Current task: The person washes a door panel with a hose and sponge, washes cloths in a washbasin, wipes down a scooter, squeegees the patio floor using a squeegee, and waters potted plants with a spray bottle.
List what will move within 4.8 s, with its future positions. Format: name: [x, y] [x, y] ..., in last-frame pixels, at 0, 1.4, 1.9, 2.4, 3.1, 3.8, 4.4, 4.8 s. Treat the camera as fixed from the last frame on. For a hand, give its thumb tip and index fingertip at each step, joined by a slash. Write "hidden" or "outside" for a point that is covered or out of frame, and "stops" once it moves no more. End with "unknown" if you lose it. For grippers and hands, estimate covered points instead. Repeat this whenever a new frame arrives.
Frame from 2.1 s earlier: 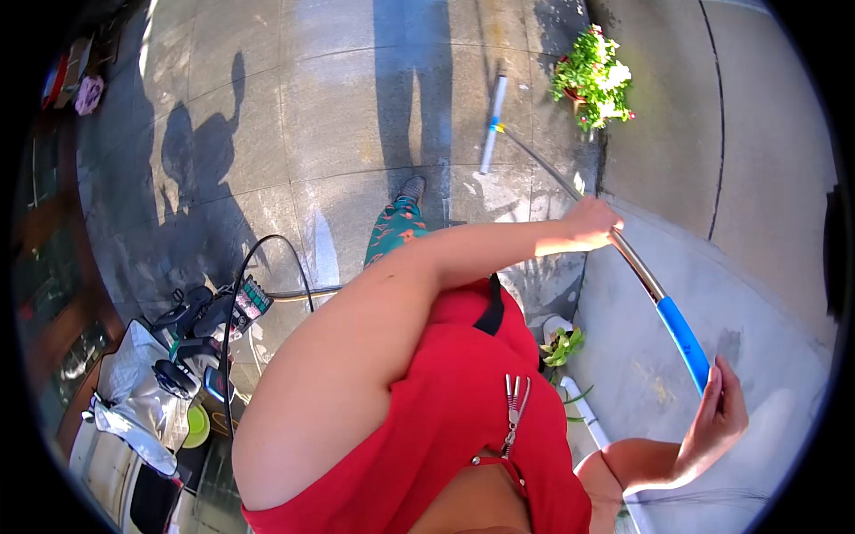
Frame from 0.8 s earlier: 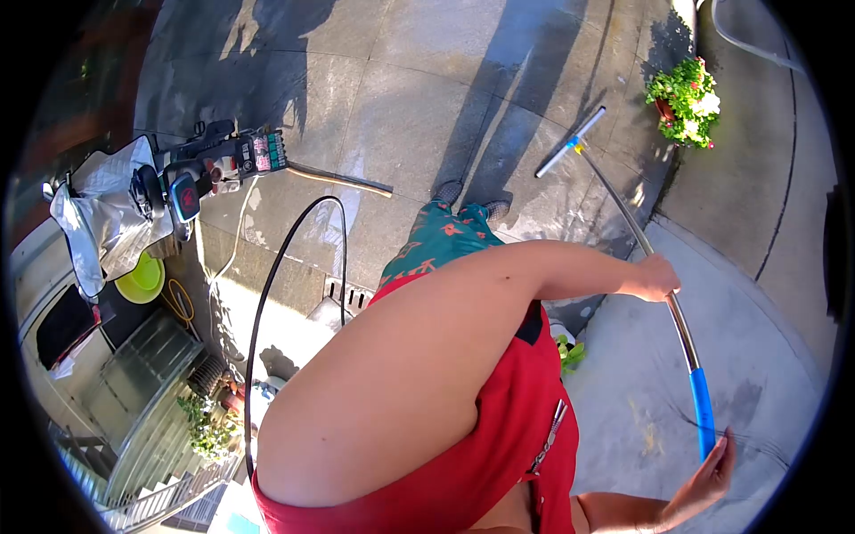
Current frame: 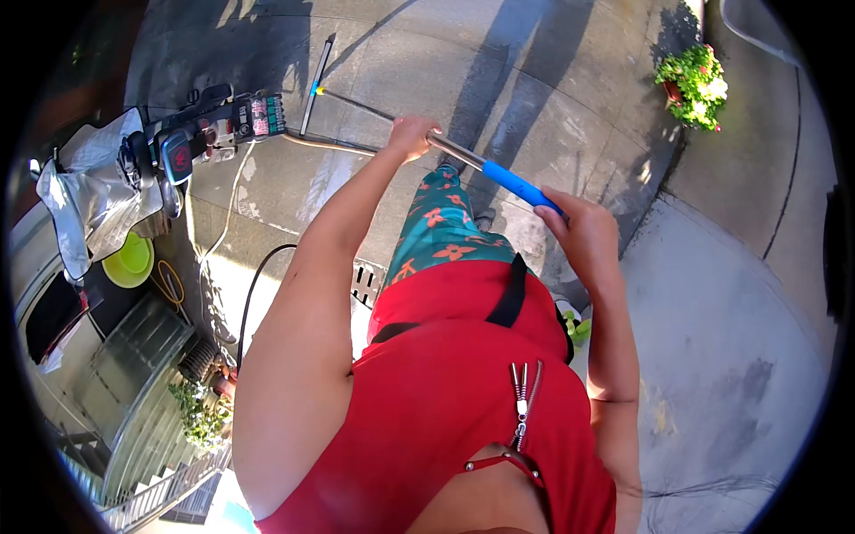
long-handled squeegee with blue grip: [390, 119] [413, 263] [502, 353] [354, 349] [442, 435] [342, 382] [421, 420] [388, 400]
left hand: [432, 141]/[437, 133] [443, 266]/[446, 264] [522, 390]/[523, 388] [398, 333]/[396, 331] [485, 427]/[485, 423] [380, 360]/[378, 357] [473, 423]/[475, 418] [443, 396]/[441, 391]
right hand: [544, 211]/[552, 195] [490, 396]/[496, 391] [503, 513]/[509, 508] [450, 439]/[455, 433] [480, 529]/[485, 527] [416, 455]/[417, 450] [453, 527]/[461, 524] [441, 510]/[451, 508]

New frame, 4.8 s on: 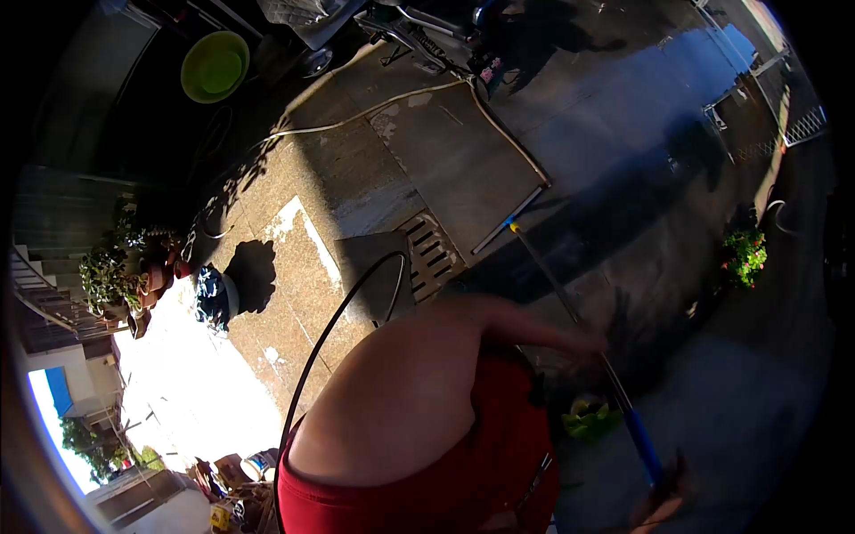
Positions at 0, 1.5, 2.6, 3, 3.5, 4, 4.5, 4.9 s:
long-handled squeegee with blue grip: [572, 312] [536, 271] [397, 58] [381, 24] outside outside outside outside
green pump spray bottle: [382, 14] [382, 14] [382, 14] [382, 14] [382, 14] [382, 14] [375, 13] [363, 25]
left hand: [590, 359]/[590, 353] [542, 312]/[545, 310] [401, 75]/[402, 64] [379, 40]/[380, 32] [378, 2]/[375, 1] [364, 7]/[359, 8] [372, 4]/[375, 8] [361, 8]/[358, 16]
right hand: [664, 463]/[678, 452] [617, 420]/[629, 411] outside outside outside outside outside outside

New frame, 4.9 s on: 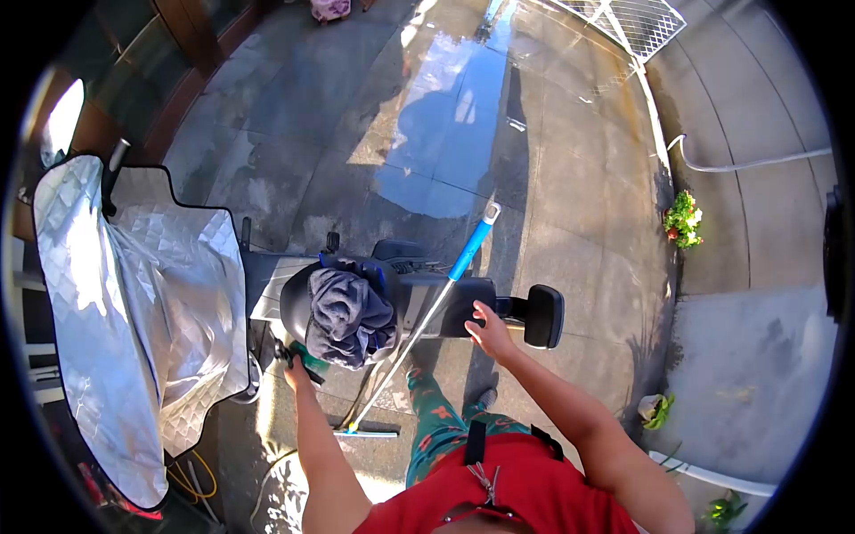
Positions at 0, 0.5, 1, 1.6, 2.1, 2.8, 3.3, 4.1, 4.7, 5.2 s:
green pump spray bottle: [305, 358] [374, 448] [605, 419] [664, 420] [616, 420] [636, 480] [638, 491] [652, 486] [657, 478] [644, 481]
left hand: [295, 353]/[295, 358] [374, 453]/[373, 455] [637, 431]/[629, 430] [693, 420]/[678, 436] [654, 438]/[647, 427] [680, 497]/[685, 490] [687, 503]/[686, 498] [700, 500]/[700, 496] [696, 491]/[694, 488] [685, 494]/[684, 490]
right hand: [465, 323]/[475, 304] [484, 448]/[468, 422] [655, 429]/[667, 407] [677, 444]/[678, 439] [637, 435]/[639, 432] [642, 486]/[648, 483] [647, 497]/[651, 496] [656, 488]/[662, 486] [668, 485]/[673, 482] [657, 489]/[661, 487]

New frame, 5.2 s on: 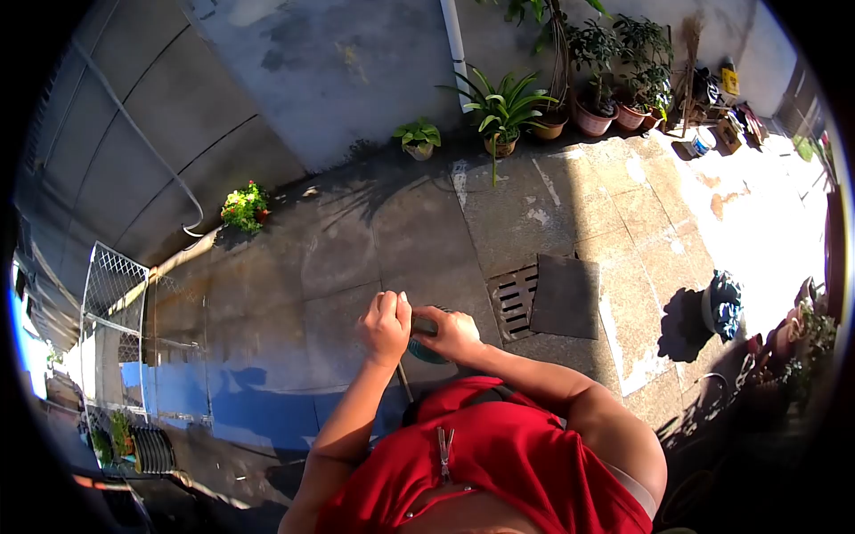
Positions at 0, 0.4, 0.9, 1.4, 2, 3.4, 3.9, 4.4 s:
green pump spray bottle: [425, 336] [459, 293] [506, 190] [497, 86] [502, 52] [557, 37] [550, 65] [522, 94]
left hand: [402, 292]/[396, 303] [452, 222]/[443, 235] [429, 179]/[421, 171] [389, 184]/[387, 188] [415, 162]/[416, 167] [533, 42]/[550, 57] [528, 69]/[545, 87] [509, 93]/[521, 111]
right hand: [417, 338]/[419, 312] [448, 288]/[450, 263] [521, 168]/[512, 163] [518, 77]/[525, 69] [521, 41]/[527, 38] [573, 23]/[584, 21] [566, 47]/[574, 48] [537, 72]/[543, 73]

